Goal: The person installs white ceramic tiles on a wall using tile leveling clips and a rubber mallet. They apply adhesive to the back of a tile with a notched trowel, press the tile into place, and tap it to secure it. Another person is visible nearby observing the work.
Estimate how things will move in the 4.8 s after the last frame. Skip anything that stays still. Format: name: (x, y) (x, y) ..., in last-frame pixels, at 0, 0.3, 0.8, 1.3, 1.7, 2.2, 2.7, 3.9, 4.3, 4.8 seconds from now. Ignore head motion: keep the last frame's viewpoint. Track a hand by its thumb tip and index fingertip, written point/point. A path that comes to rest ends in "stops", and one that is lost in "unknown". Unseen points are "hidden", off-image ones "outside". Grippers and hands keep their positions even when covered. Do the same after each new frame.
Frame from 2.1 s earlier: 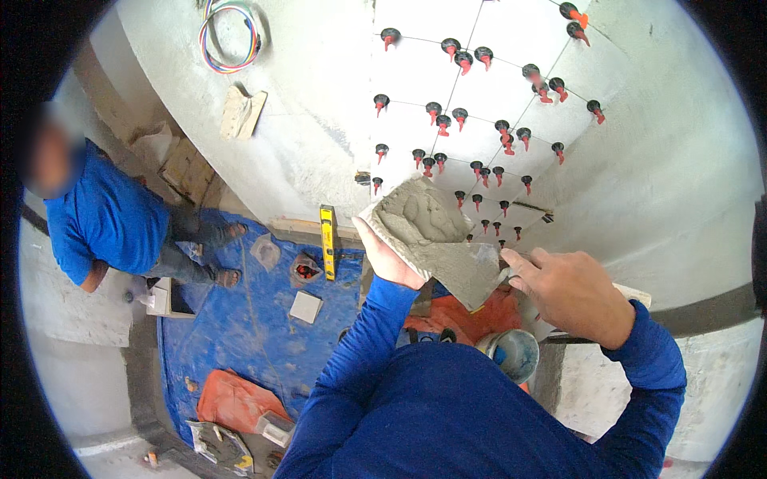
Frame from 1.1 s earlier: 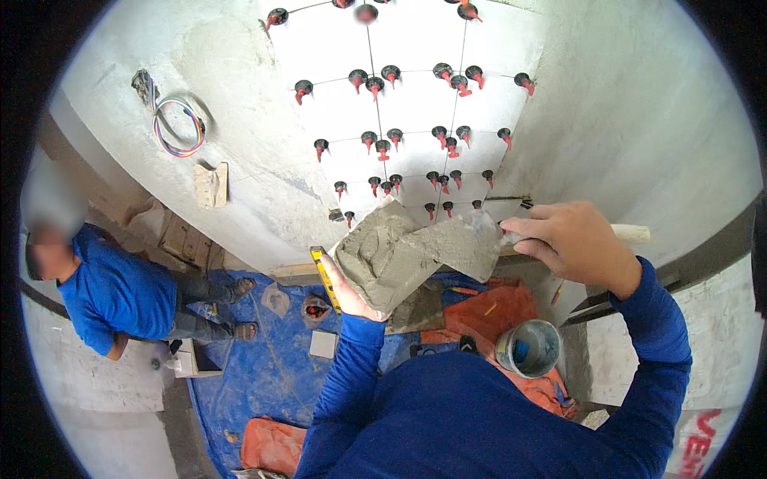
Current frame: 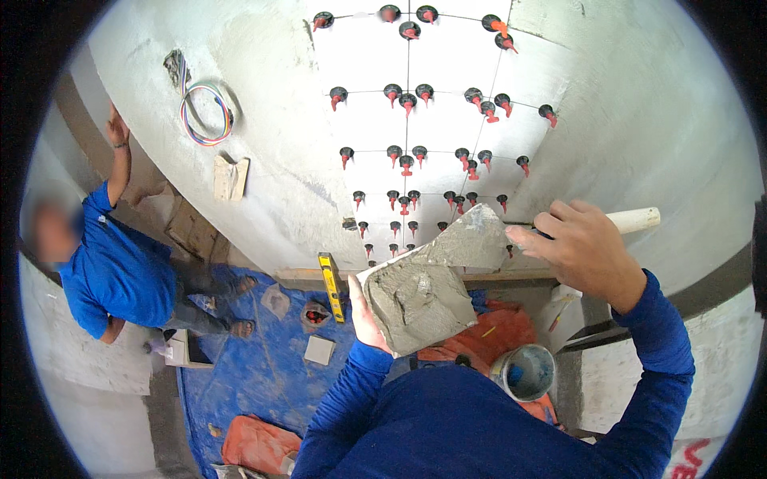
square white ceramic tile with adhesive on its back: (417, 299) (414, 303) (400, 285) (410, 289) (418, 290) (395, 281) (404, 283) (392, 289) (391, 301) (377, 272)
metal trowel with blue handle: (484, 238) (482, 255) (472, 262) (425, 286) (427, 258) (448, 276) (449, 243) (434, 316) (439, 303) (411, 290)
left hand: (347, 274)/(399, 257) (344, 279)/(393, 262) (333, 276)/(384, 250) (351, 270)/(403, 252) (357, 270)/(406, 250) (334, 271)/(383, 247) (338, 273)/(389, 248) (337, 287)/(374, 259) (339, 298)/(373, 276) (324, 276)/(355, 251)
right hand: (542, 251)/(521, 234) (534, 256)/(519, 236) (525, 261)/(516, 252) (494, 280)/(466, 269) (489, 260)/(470, 244) (517, 283)/(489, 270) (508, 254)/(487, 233) (479, 305)/(476, 294) (480, 304)/(472, 287) (447, 323)/(444, 296)

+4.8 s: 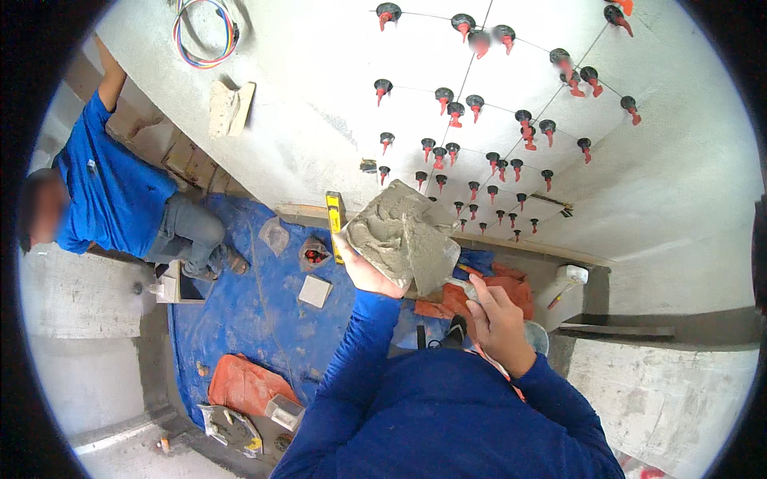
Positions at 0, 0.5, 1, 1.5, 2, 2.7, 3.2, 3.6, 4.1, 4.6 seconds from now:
square white ceramic tile with adhesive on its back: (398, 232) (337, 253) (319, 316) (451, 264) (497, 243) (687, 113) hidden hidden hidden hidden
metal trowel with blue handle: (436, 262) (463, 293) (428, 296) (446, 301) (502, 315) hidden hidden hidden hidden hidden
left hand: (334, 231)/(374, 204) (282, 266)/(309, 233) (272, 314)/(290, 300) (389, 242)/(426, 220) (429, 201)/(464, 183) (583, 42)/(619, 99) (645, 1)/(654, 68) unknown
right hand: (470, 307)/(474, 277) (479, 326)/(481, 305) (433, 328)/(442, 326) (488, 292)/(492, 271) (536, 280)/(552, 274) (733, 172)/(733, 175) unknown

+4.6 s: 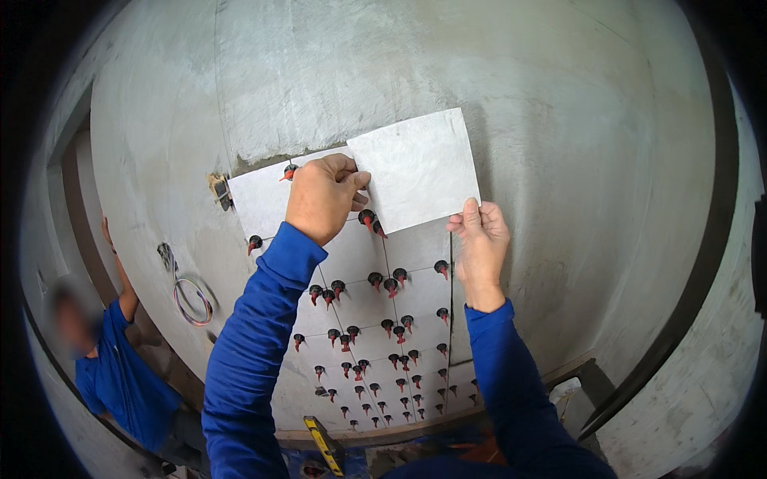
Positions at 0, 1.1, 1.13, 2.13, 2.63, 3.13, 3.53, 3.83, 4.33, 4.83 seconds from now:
square white ceramic tile with adhesive on its back: (416, 169) (436, 169) (438, 171) (447, 233) (442, 229) (443, 187) (455, 176) (455, 180) (449, 189) (451, 188)
left hand: (363, 176)/(359, 176) (386, 174)/(383, 179) (388, 178)/(385, 182) (434, 277)/(437, 280) (433, 273)/(434, 276) (435, 227)/(436, 230) (414, 193)/(411, 196) (412, 158)/(409, 157) (459, 210)/(397, 154) (494, 218)/(402, 156)
right hand: (471, 200)/(468, 207) (489, 196)/(486, 202) (491, 197)/(489, 202) (479, 199)/(490, 202) (476, 194)/(487, 196) (475, 153)/(487, 158) (507, 190)/(507, 198) (483, 226)/(479, 231) (464, 240)/(462, 244) (471, 241)/(474, 240)

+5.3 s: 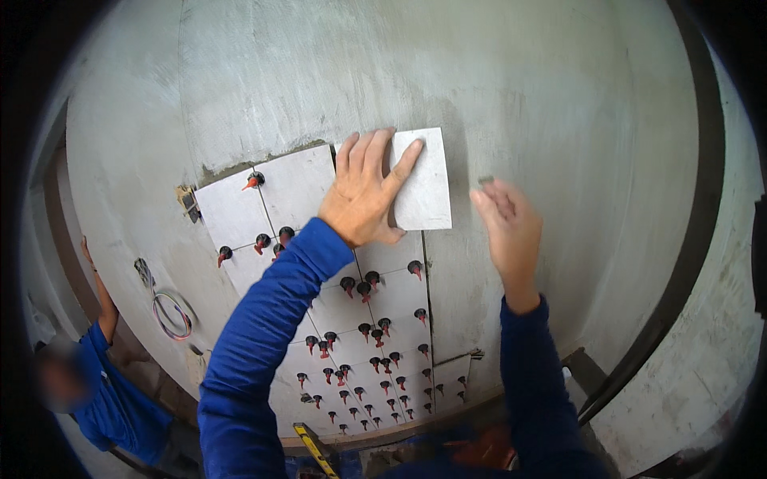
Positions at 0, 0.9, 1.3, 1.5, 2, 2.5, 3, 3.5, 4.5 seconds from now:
square white ceramic tile with adhesive on its back: (398, 182) (397, 180) (398, 185) (394, 187) (387, 178) (402, 176) (389, 167) (385, 169) (381, 169)
left hand: (396, 227)/(420, 142) (401, 230)/(338, 182) (404, 236)/(312, 206) (403, 237)/(308, 209) (391, 230)/(356, 237) (420, 217)/(410, 222) (401, 220)/(393, 211) (395, 216)/(388, 210) (394, 215)/(384, 211)
right hand: (478, 195)/(490, 187) (439, 134)/(447, 134) (443, 140)/(449, 140) (438, 140)/(445, 138) (428, 130)/(434, 132) (429, 129)/(434, 129) (422, 126)/(426, 126) (417, 129)/(420, 128) (413, 130)/(415, 130)

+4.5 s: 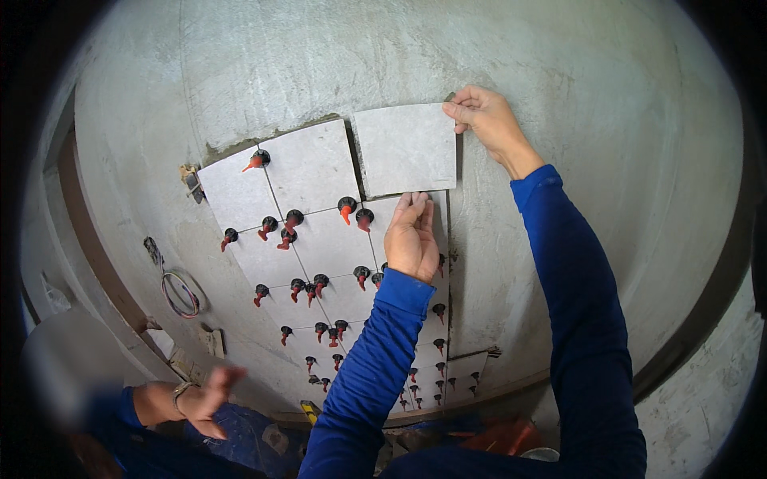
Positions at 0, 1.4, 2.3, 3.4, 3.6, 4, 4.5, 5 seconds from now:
square white ceramic tile with adhesive on its back: (406, 148) (403, 162) (408, 158) (420, 139) (416, 145) (404, 149) stops
left hand: (418, 202)/(408, 195) (428, 179)/(406, 204) (409, 182)/(405, 204) (383, 159)/(367, 152) (378, 161)/(363, 154) (368, 163)/(354, 157) (365, 167)/(352, 158) (370, 182)/(356, 159)
right hand: (444, 106)/(447, 106) (436, 112)/(441, 113) (447, 111)/(450, 112) (472, 171)/(474, 171) (461, 178)/(463, 175) (447, 179)/(449, 182) (443, 182)/(446, 184) (440, 182)/(445, 186)

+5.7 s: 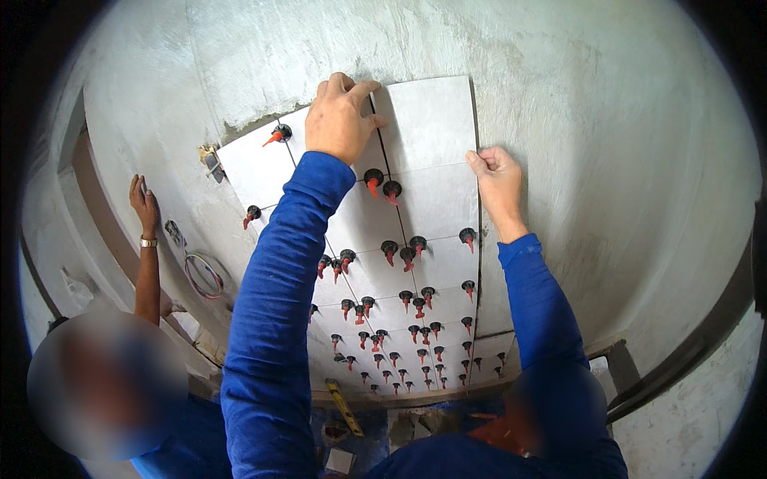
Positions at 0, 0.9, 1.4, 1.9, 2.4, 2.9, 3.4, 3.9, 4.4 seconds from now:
left hand: (377, 122)/(373, 88) (382, 138)/(374, 87) (379, 138)/(371, 88) (389, 130)/(373, 89) (387, 128)/(374, 91) (409, 145)/(398, 84) (427, 159)/(406, 88) (428, 158)/(403, 98) (468, 197)/(423, 164)
right hand: (469, 155)/(475, 159) (469, 156)/(477, 161) (469, 156)/(476, 163) (472, 154)/(481, 157) (404, 104)/(417, 85) (459, 108)/(481, 85) (461, 142)/(478, 128) (460, 143)/(476, 124) (467, 146)/(481, 126)

